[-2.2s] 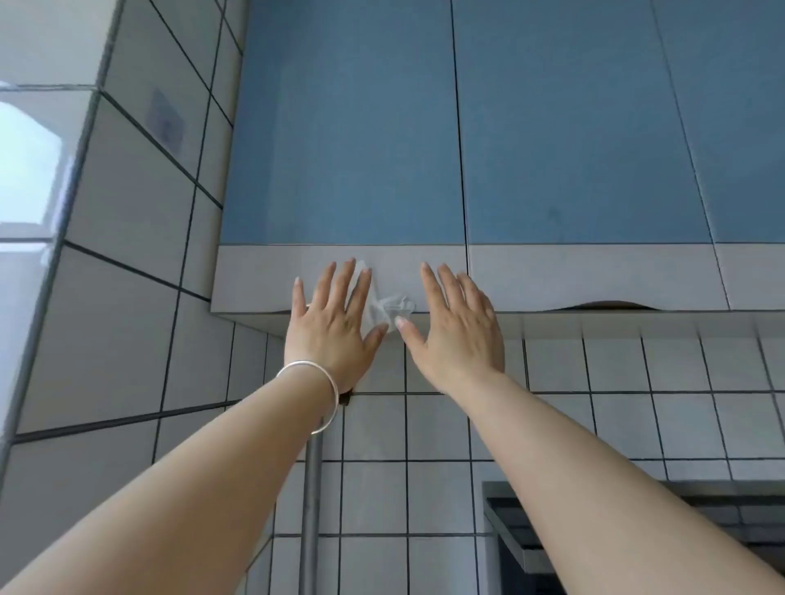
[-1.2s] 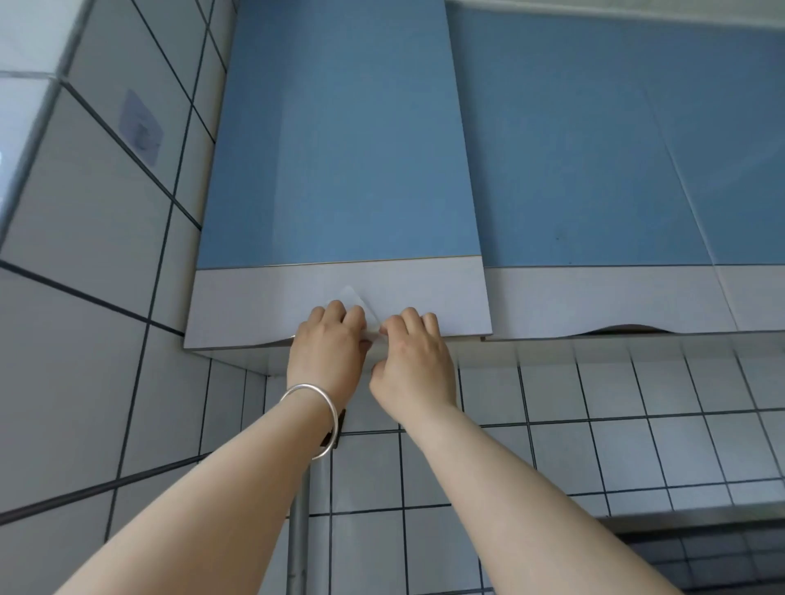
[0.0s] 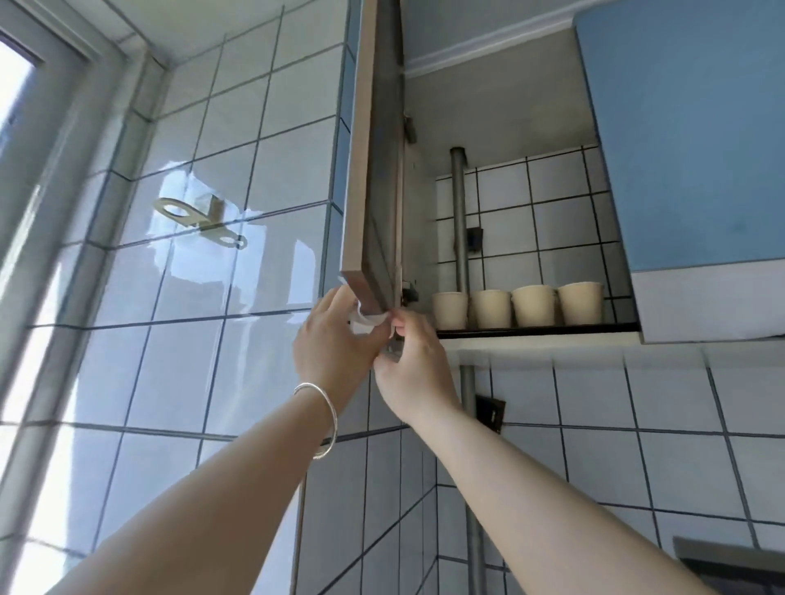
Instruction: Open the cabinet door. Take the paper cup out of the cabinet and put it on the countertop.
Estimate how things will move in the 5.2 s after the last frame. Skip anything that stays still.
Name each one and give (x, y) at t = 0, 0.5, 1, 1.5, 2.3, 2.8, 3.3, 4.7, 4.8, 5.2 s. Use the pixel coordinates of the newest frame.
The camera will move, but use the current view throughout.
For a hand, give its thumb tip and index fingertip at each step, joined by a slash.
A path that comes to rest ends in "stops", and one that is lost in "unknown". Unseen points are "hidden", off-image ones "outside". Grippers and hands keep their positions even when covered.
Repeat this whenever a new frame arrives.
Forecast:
blue cabinet door: (380, 147) (336, 152) (338, 173) (360, 265) (360, 265) (360, 265) (360, 265) (360, 265) (360, 265) hidden
brown paper cup: (534, 307) (534, 307) (534, 307) (534, 307) (534, 307) (531, 306) (523, 292) outside outside hidden
brown paper cup: (581, 303) (581, 303) (581, 303) (581, 303) (581, 303) (574, 300) (568, 284) outside outside hidden
left hand: (387, 311)/(365, 313) (332, 311)/(320, 315) (347, 341)/(313, 330) (475, 363)/(481, 366) (536, 311)/(515, 310) (545, 308)/(528, 315) (531, 286)/(499, 287) outside outside unknown
right hand: (380, 348)/(377, 309) (331, 363)/(335, 304) (359, 379)/(360, 321) (480, 378)/(474, 367) (569, 311)/(598, 294) (561, 304)/(590, 288) (550, 287)/(578, 270) outside outside unknown

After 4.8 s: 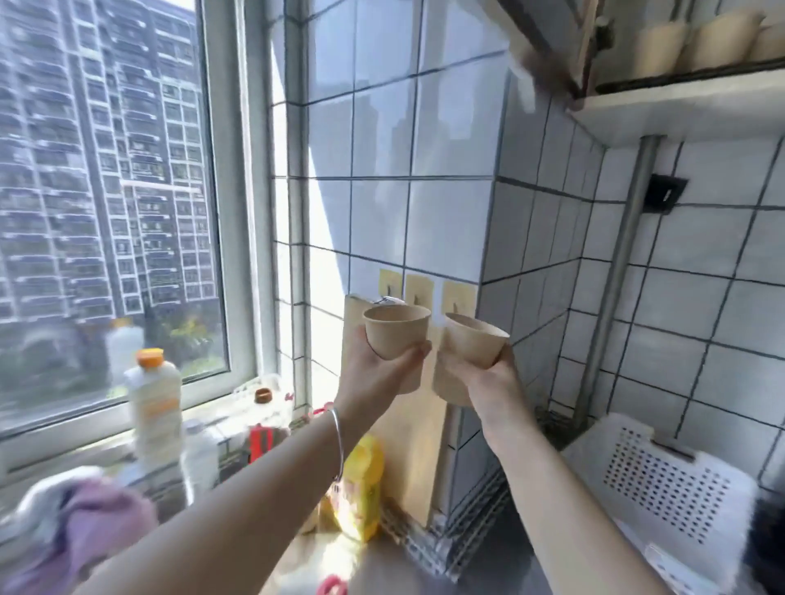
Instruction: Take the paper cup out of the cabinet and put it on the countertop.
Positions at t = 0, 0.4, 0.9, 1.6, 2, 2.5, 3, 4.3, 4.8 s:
brown paper cup: (397, 343) (107, 506) hidden hidden hidden hidden hidden hidden hidden
brown paper cup: (470, 355) (238, 468) outside hidden hidden hidden hidden hidden hidden
left hand: (430, 346)/(397, 329) (166, 498)/(126, 488) unknown
right hand: (436, 354)/(467, 333) (184, 490)/(239, 440) outside unknown

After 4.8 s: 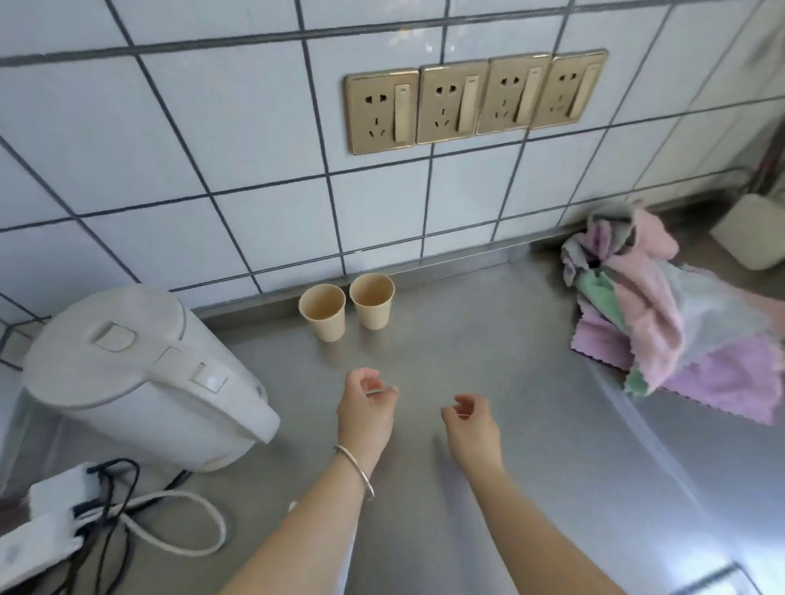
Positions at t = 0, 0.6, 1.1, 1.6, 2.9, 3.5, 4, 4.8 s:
left hand: (394, 386)/(379, 374) outside unknown
right hand: (447, 407)/(455, 399) outside unknown

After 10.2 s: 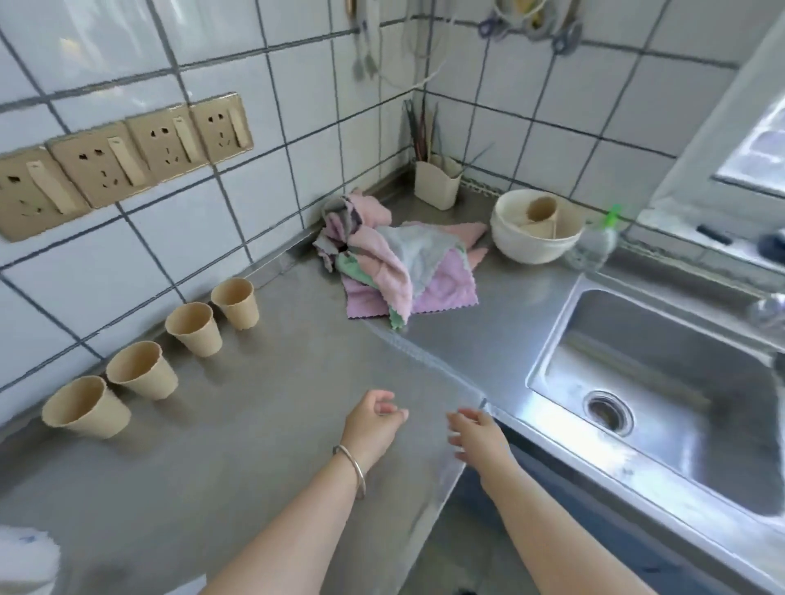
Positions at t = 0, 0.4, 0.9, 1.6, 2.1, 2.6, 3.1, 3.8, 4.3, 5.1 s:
left hand: (405, 410)/(394, 398) (763, 571)/(753, 547) unknown
right hand: (444, 414)/(451, 413) outside unknown

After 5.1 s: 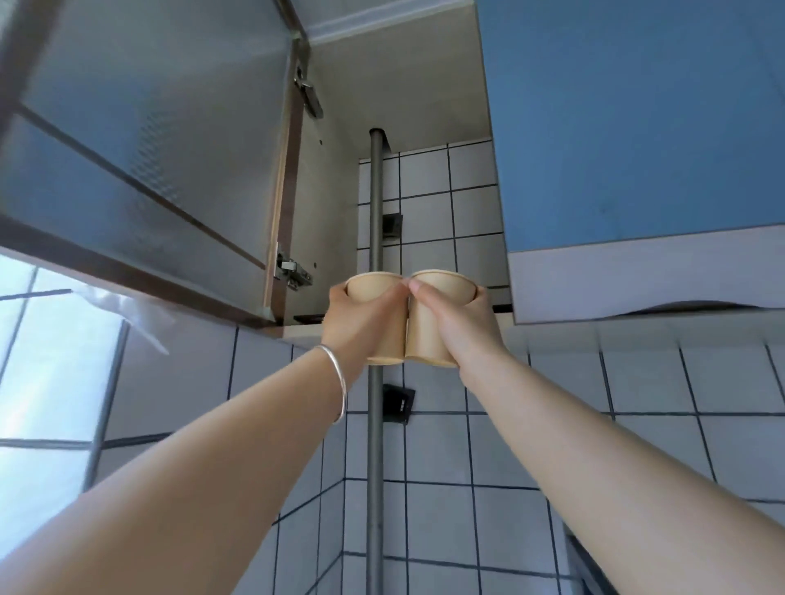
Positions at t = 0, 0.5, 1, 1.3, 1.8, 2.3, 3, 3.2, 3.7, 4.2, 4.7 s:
brown paper cup: (378, 318) (137, 559) hidden hidden hidden hidden hidden hidden hidden hidden hidden
brown paper cup: (437, 318) (317, 526) hidden hidden hidden hidden hidden hidden hidden hidden hidden
left hand: (408, 277)/(357, 281) (235, 457)/(181, 440) unknown
right hand: (408, 277)/(456, 283) (274, 469)/(354, 440) unknown

